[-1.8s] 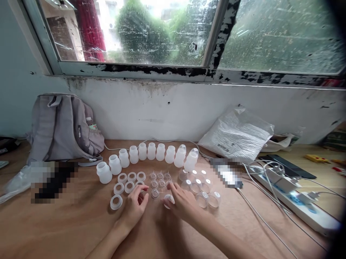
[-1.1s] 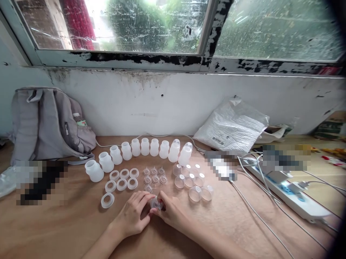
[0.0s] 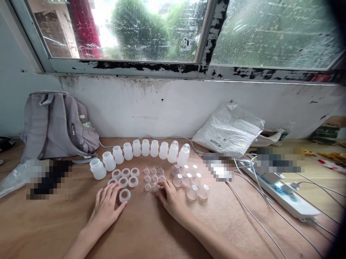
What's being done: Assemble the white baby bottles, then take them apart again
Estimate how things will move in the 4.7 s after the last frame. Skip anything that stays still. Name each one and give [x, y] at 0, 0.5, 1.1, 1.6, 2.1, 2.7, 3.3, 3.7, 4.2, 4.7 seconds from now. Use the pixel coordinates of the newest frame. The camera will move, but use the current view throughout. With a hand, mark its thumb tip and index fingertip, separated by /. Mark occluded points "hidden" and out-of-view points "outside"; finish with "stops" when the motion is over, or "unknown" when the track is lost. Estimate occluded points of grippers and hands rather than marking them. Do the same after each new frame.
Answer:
white baby bottle body: [172, 155] [172, 155] [172, 155] [172, 155] [172, 155] [153, 192] [153, 208] [154, 206] [158, 221] [157, 216]
clear bottle cap: [175, 145] [175, 145] [175, 145] [175, 145] [175, 144] [170, 175] [171, 189] [172, 189] [174, 203] [175, 201]
white screw ring: [174, 148] [174, 148] [174, 148] [174, 148] [174, 148] [165, 180] [167, 193] [168, 193] [170, 207] [171, 205]
clear silicone nipple: hidden hidden hidden hidden hidden hidden [171, 189] [172, 189] [174, 203] [175, 201]
left hand: [124, 200]/[123, 188] [122, 199]/[121, 195] [123, 198]/[122, 183] [124, 196]/[124, 181] [130, 193]/[131, 179] [150, 204]/[147, 185] [151, 218]/[151, 200] [154, 214]/[154, 203] [160, 222]/[165, 222] [160, 226]/[165, 209]
right hand: [161, 191]/[158, 187] [161, 190]/[158, 187] [161, 189]/[159, 186] [160, 186]/[159, 182] [175, 146]/[175, 141] [174, 176]/[173, 170] [171, 183]/[169, 184] [170, 186]/[170, 185] [173, 190]/[170, 202] [177, 185]/[173, 198]

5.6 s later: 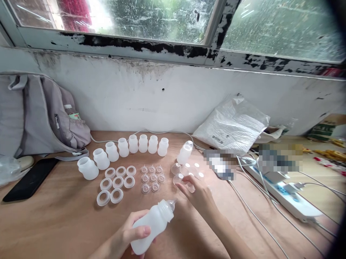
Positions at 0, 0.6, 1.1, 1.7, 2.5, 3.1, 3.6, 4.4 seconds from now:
white baby bottle body: [148, 229] [147, 219] [154, 236] [147, 224] [149, 227] [147, 224] stops
white screw ring: [165, 211] [159, 198] [168, 214] [160, 202] [164, 206] stops
clear silicone nipple: [171, 206] [163, 192] [174, 209] [166, 197] [168, 201] [167, 199] stops
left hand: [152, 226]/[160, 225] [152, 219]/[157, 212] [158, 235]/[166, 236] [155, 224]/[158, 219] [156, 231]/[159, 219] [151, 225]/[155, 224] [151, 225]/[156, 224] [150, 222]/[155, 225]
right hand: [179, 183]/[183, 183] [178, 187]/[172, 189] [163, 207]/[171, 218] [163, 202]/[162, 200] [165, 216]/[163, 196] [174, 189]/[177, 197] [172, 196]/[173, 199] [172, 193]/[172, 195]

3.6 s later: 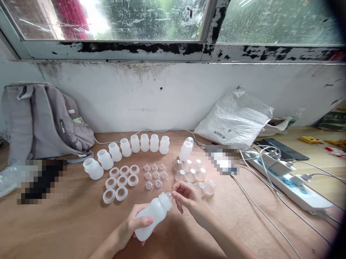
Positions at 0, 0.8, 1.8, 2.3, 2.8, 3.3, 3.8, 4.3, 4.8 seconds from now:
white baby bottle body: [150, 219] [150, 218] [148, 200] [175, 152] [173, 149] stops
white screw ring: [165, 201] [166, 200] [163, 208] [163, 208] [163, 208] [162, 208] [158, 213] [155, 217] [149, 204]
clear silicone nipple: [170, 196] [170, 194] [163, 205] [163, 205] [163, 205] [162, 206] [157, 211] [156, 215] [166, 197]
left hand: [154, 219]/[159, 218] [152, 216]/[158, 219] [150, 205]/[147, 193] [147, 206]/[145, 189] [147, 205]/[145, 189] [152, 220]/[156, 201] [158, 226]/[162, 206] [159, 227]/[159, 213] [150, 210]/[148, 199]
right hand: [172, 191]/[175, 194] [173, 189]/[173, 191] [164, 197]/[162, 195] [180, 151]/[178, 151] [177, 144]/[176, 146] [159, 207]/[162, 206] [155, 216]/[163, 218] [152, 222]/[166, 220] [163, 200]/[167, 197]

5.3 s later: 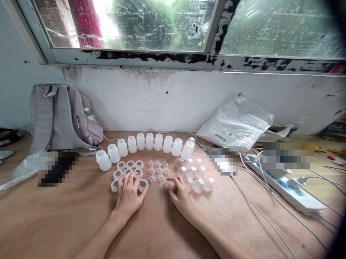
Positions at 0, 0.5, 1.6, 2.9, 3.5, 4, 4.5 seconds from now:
white baby bottle body: [187, 151] [187, 151] [187, 151] [192, 148] [165, 171] [166, 183] [141, 192]
clear silicone nipple: [168, 184] [170, 180] [168, 178] stops
clear bottle cap: [191, 142] [191, 142] [191, 142] [200, 142] [191, 152] [179, 165] [209, 157]
white screw ring: [190, 145] [190, 145] [190, 145] [197, 144] [186, 158] [174, 173] [149, 188]
left hand: [143, 187]/[142, 184] [141, 186]/[140, 184] [141, 185]/[141, 185] [154, 176]/[157, 168] [169, 175]/[167, 166] [163, 186]/[159, 183] [145, 192]/[144, 192]
right hand: [172, 189]/[166, 182] [173, 184]/[170, 177] [170, 179]/[168, 177] [193, 142]/[199, 138] [167, 155]/[173, 165] [178, 156]/[185, 169] [210, 158]/[207, 156]

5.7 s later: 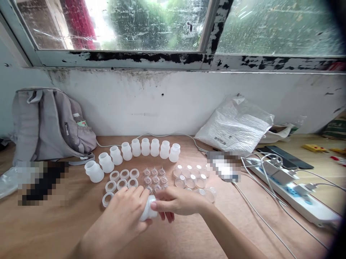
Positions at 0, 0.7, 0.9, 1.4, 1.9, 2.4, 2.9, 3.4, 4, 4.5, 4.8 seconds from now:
white baby bottle body: [144, 209] [148, 193] [150, 194] [158, 197] [159, 233] [154, 200] [151, 191] [140, 178] [151, 183] [195, 149] [187, 157]
white screw ring: [152, 206] [162, 186] [163, 187] [170, 186] [182, 206] [169, 189] [165, 184] [158, 194] [154, 208] [153, 205] [156, 205]
clear silicone nipple: hidden [167, 184] [170, 184] [177, 183] [189, 196] [177, 184] [170, 180] [160, 189] [155, 204] stops
left hand: [148, 213]/[147, 208] [153, 197]/[153, 186] [154, 199]/[152, 190] [160, 200]/[161, 187] [172, 253]/[179, 236] [162, 211]/[158, 204] [152, 197]/[149, 193] [143, 185]/[139, 179] [155, 190]/[151, 178] [155, 201]/[154, 194] [155, 208]/[156, 201]
right hand: [153, 205]/[165, 216] [163, 177]/[175, 192] [164, 177]/[177, 193] [162, 182]/[169, 185] [183, 220]/[170, 193] [177, 168]/[181, 180] [171, 172]/[178, 180] [163, 189]/[161, 189] [162, 180]/[161, 179] [203, 146]/[201, 145] [194, 153]/[191, 152]

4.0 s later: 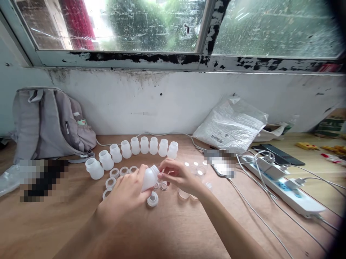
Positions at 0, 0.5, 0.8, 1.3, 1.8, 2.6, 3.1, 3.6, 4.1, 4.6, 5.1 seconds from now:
white baby bottle body: [149, 178] [192, 146] [185, 154] stops
white screw ring: [152, 200] [152, 199] [154, 200] [156, 200] [154, 174] [152, 177] [148, 181] [149, 191] [148, 202] [152, 201] [153, 198]
clear silicone nipple: [153, 196] [152, 196] [154, 197] [155, 197] [149, 174] [147, 177] [142, 180] [111, 184] [96, 188] [140, 161] [145, 166]
left hand: [153, 183]/[149, 173] [154, 195]/[152, 189] [154, 202]/[154, 196] [154, 198]/[155, 196] [149, 178]/[151, 174] [144, 177]/[147, 179] [139, 185]/[143, 181] [112, 188]/[113, 185] [99, 188]/[98, 188] [142, 164]/[141, 161] [145, 170]/[146, 164]
right hand: [160, 174]/[159, 174] [199, 143]/[197, 143] [191, 150]/[188, 150] [191, 151]/[186, 147] [159, 176]/[154, 167] [153, 186]/[150, 173] [151, 188]/[147, 173] [152, 198]/[150, 183] [153, 209]/[150, 204] [157, 208]/[156, 206] [158, 206]/[156, 198]

